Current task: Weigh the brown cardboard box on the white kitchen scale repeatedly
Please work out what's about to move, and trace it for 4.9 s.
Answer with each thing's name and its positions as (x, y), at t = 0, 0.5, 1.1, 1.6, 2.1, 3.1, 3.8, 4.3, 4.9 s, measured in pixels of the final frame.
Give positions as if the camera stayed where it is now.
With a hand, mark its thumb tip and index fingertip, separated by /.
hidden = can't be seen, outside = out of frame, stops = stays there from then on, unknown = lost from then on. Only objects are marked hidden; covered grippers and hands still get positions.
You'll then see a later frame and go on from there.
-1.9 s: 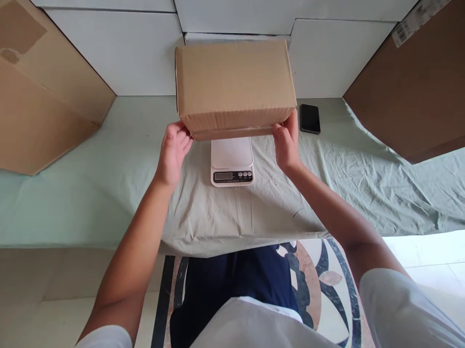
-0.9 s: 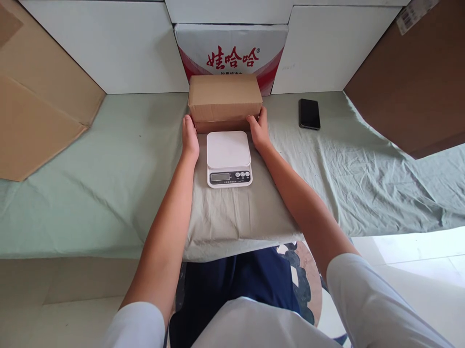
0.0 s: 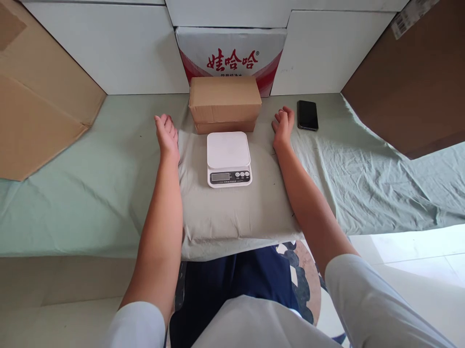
small brown cardboard box: (225, 104) (225, 104) (225, 104) (225, 104) (225, 104) (225, 104) (223, 84) (227, 125) (227, 128)
left hand: (139, 117)/(163, 115) (143, 115)/(165, 113) (146, 120)/(169, 112) (139, 116)/(172, 108) (170, 110)/(182, 106) (176, 108)/(195, 109) (162, 102)/(189, 98) (168, 158)/(190, 136) (164, 163)/(188, 144)
right hand: (281, 110)/(279, 108) (278, 110)/(278, 109) (279, 110)/(277, 110) (279, 109)/(276, 109) (266, 108)/(264, 106) (257, 111)/(253, 107) (245, 113)/(252, 88) (255, 158)/(258, 127) (257, 166)/(260, 136)

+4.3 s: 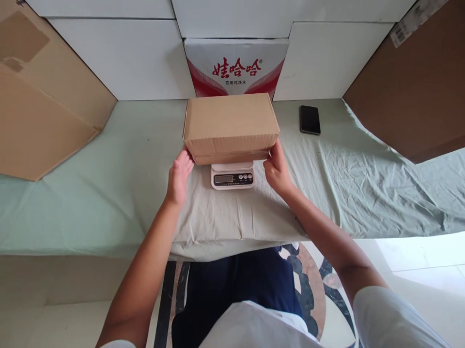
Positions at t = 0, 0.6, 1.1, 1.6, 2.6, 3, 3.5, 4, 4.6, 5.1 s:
left hand: (175, 159)/(195, 139) (171, 164)/(193, 147) (170, 166)/(193, 149) (168, 166)/(186, 142) (158, 165)/(185, 143) (162, 164)/(185, 143) (163, 165)/(185, 143) (163, 165)/(188, 144) (164, 165)/(188, 143) (168, 165)/(190, 144)
right hand: (258, 161)/(261, 130) (260, 168)/(263, 139) (262, 167)/(266, 142) (267, 163)/(277, 135) (281, 143)/(276, 148) stops

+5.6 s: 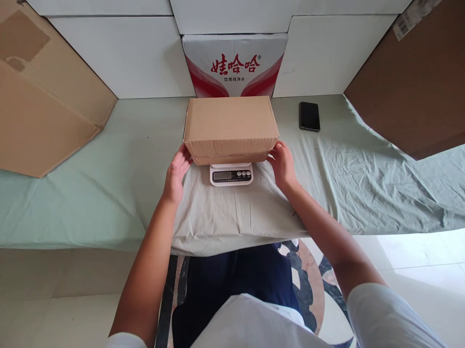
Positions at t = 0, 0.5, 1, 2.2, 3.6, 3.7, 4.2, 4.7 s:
small brown cardboard box: (231, 130) (232, 129) (234, 110) (230, 106) stops
left hand: (166, 162)/(189, 142) (173, 163)/(197, 148) (170, 142)/(194, 134) (178, 112)/(194, 111) (181, 118)/(192, 112) (182, 118)/(193, 113) (188, 116)/(196, 113) (192, 110)/(201, 112)
right hand: (276, 141)/(269, 148) (271, 146)/(264, 137) (274, 132)/(269, 121) (261, 112)/(262, 108) (262, 113)/(260, 106) (261, 113)/(259, 106) (254, 115)/(255, 109) (253, 114)/(253, 109)

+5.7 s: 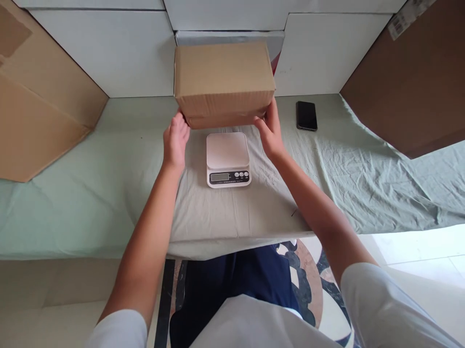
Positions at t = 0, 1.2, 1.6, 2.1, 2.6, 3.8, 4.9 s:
small brown cardboard box: (225, 85) (230, 131) stops
left hand: (174, 112)/(190, 104) (184, 171)/(193, 149) (186, 171)/(194, 148) (180, 169)/(183, 144) (174, 166)/(177, 143) (174, 167)/(179, 144) (179, 167)/(183, 145)
right hand: (254, 116)/(258, 89) (258, 171)/(266, 136) (257, 170)/(266, 136) (271, 163)/(283, 130) (270, 162)/(277, 133) (267, 163)/(268, 136) (267, 164)/(267, 137)

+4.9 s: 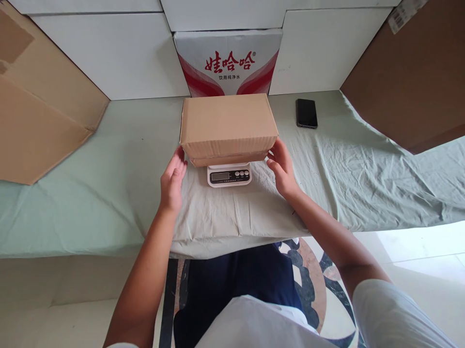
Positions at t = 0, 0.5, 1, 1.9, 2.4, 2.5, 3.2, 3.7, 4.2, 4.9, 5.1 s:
small brown cardboard box: (229, 129) (229, 129) (229, 129) (229, 130) (233, 119) (229, 100) (224, 107) (224, 108) (224, 108) (223, 107) (223, 91)
left hand: (179, 167)/(183, 145) (179, 167)/(187, 146) (181, 168)/(188, 147) (182, 167)/(191, 148) (181, 162)/(190, 135) (177, 140)/(187, 123) (186, 114)/(197, 118) (148, 115)/(173, 110) (154, 117)/(172, 115) (181, 114)/(193, 113) (177, 110)/(190, 106)
right hand: (266, 162)/(266, 135) (265, 161)/(266, 136) (265, 160)/(265, 137) (265, 160)/(264, 138) (259, 153)/(266, 136) (257, 138)/(265, 124) (244, 117)/(251, 113) (273, 113)/(277, 109) (277, 112)/(278, 109) (245, 122)/(248, 110) (248, 112)/(253, 99)

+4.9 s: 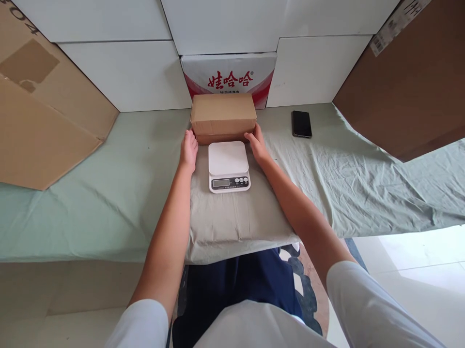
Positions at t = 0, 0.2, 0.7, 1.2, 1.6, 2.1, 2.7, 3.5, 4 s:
small brown cardboard box: (224, 118) (224, 105) (224, 129) (228, 137) stops
left hand: (185, 125)/(195, 124) (182, 122)/(194, 117) (175, 163)/(183, 146) (180, 165)/(189, 155) (180, 164)/(188, 156) (179, 164)/(188, 155) (173, 163)/(179, 149) (172, 163)/(181, 151) (176, 163)/(183, 146)
right hand: (244, 133)/(247, 121) (246, 124)/(251, 111) (255, 160)/(258, 140) (256, 161)/(259, 144) (256, 162)/(259, 144) (257, 163)/(260, 146) (266, 158)/(271, 141) (268, 154)/(270, 143) (268, 154)/(268, 144)

